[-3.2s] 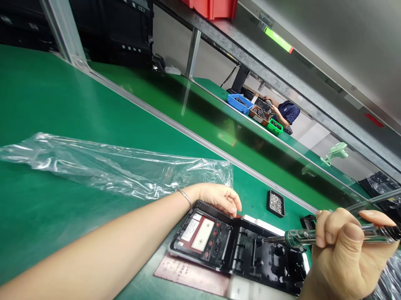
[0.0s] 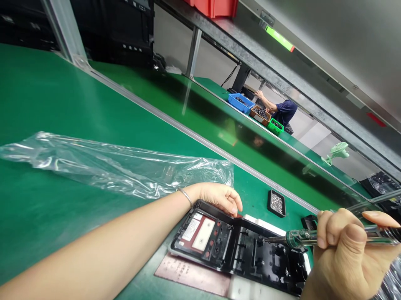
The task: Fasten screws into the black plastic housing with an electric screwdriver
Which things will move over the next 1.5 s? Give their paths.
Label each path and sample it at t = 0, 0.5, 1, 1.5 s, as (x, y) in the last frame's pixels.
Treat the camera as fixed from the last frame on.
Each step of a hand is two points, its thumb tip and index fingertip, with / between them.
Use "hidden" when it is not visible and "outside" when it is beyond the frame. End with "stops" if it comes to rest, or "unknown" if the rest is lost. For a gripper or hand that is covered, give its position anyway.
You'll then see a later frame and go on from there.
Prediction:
right hand: (357, 223)/(355, 211) (349, 221)/(366, 220) (348, 220)/(366, 219) (351, 222)/(367, 220)

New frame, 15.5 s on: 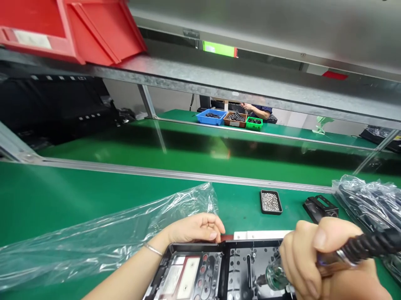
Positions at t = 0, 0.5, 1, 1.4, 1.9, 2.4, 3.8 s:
corded soldering-iron-style tool with clear handle: hidden (325, 234) (323, 244) (311, 260) (301, 277) (306, 285) (308, 289)

